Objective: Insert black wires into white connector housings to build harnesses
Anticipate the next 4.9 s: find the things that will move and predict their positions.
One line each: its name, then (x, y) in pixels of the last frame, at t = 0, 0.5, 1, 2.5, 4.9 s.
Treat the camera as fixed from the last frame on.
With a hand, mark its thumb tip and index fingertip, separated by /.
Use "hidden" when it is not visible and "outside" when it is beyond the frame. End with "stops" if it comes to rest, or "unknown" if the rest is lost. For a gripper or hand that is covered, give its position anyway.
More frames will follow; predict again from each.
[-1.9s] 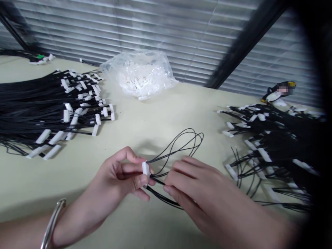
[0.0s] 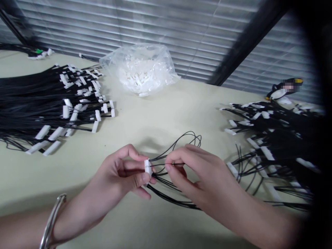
left hand: (154, 174)/(144, 168) (153, 174)/(143, 169) (154, 175)/(147, 171) (154, 174)/(145, 168) (151, 168)/(144, 158)
right hand: (172, 167)/(170, 172) (175, 167)/(172, 172) (174, 166)/(172, 174) (181, 142)/(180, 131) (188, 177)/(181, 179)

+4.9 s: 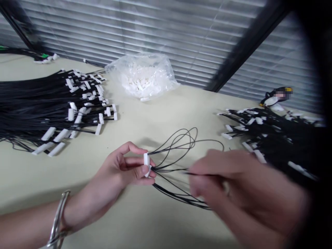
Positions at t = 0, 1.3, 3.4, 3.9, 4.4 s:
black wire harness with white connectors: (160, 169) (164, 177) (157, 161) (157, 163) (159, 168)
left hand: (153, 169)/(146, 160) (158, 178)/(158, 169) (147, 159)/(141, 152) (148, 161)/(143, 154) (151, 166)/(146, 160)
right hand: (188, 176)/(182, 178) (170, 176)/(167, 176) unknown

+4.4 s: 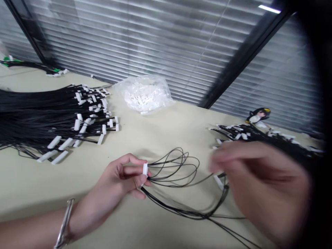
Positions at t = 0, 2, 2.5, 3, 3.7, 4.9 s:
black wire harness with white connectors: (158, 178) (158, 179) (158, 178) (157, 177) (160, 187) (189, 191)
left hand: (150, 176)/(146, 170) (151, 178)/(147, 170) (151, 178)/(147, 169) (150, 178)/(146, 169) (155, 185)/(158, 182) (157, 190)/(160, 169)

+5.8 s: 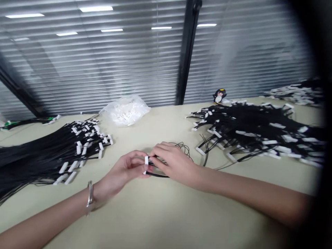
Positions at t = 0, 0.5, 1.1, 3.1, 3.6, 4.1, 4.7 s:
black wire harness with white connectors: (155, 166) (151, 163) (156, 164) (153, 161) (146, 163) (145, 164) (144, 165)
left hand: (148, 166)/(150, 156) (143, 172)/(139, 164) (147, 172)/(148, 166) (145, 168)/(143, 161) (144, 176)/(140, 165) (142, 175)/(138, 166) (142, 174)/(138, 168)
right hand: (154, 156)/(152, 160) (158, 180)/(151, 178) (159, 171)/(165, 178) unknown

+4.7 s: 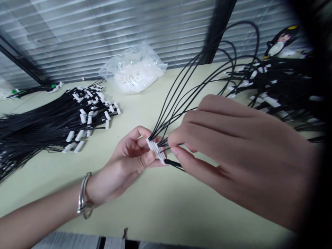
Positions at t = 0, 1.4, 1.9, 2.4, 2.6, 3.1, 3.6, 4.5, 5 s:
black wire harness with white connectors: (163, 141) (164, 138) (163, 136) (165, 138) (167, 147) (165, 144) (166, 143) (168, 145) (165, 135)
left hand: (159, 152)/(152, 144) (162, 155)/(153, 146) (159, 154)/(155, 141) (162, 158)/(157, 148) (164, 157)/(159, 147) (165, 156)/(157, 146) (166, 160)/(157, 147) (157, 155)/(148, 144) (157, 142)/(151, 133)

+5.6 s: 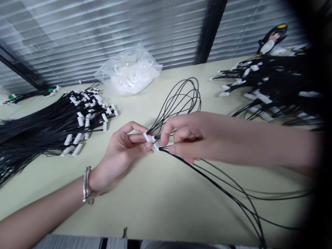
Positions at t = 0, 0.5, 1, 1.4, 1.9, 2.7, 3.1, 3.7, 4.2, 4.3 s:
left hand: (154, 144)/(148, 134) (152, 140)/(145, 131) (152, 144)/(148, 135) (153, 148)/(148, 136) (153, 147)/(148, 136) (155, 149)/(150, 139) (156, 149)/(150, 139) (156, 149)/(150, 140) (160, 152)/(154, 141) (160, 152)/(154, 140)

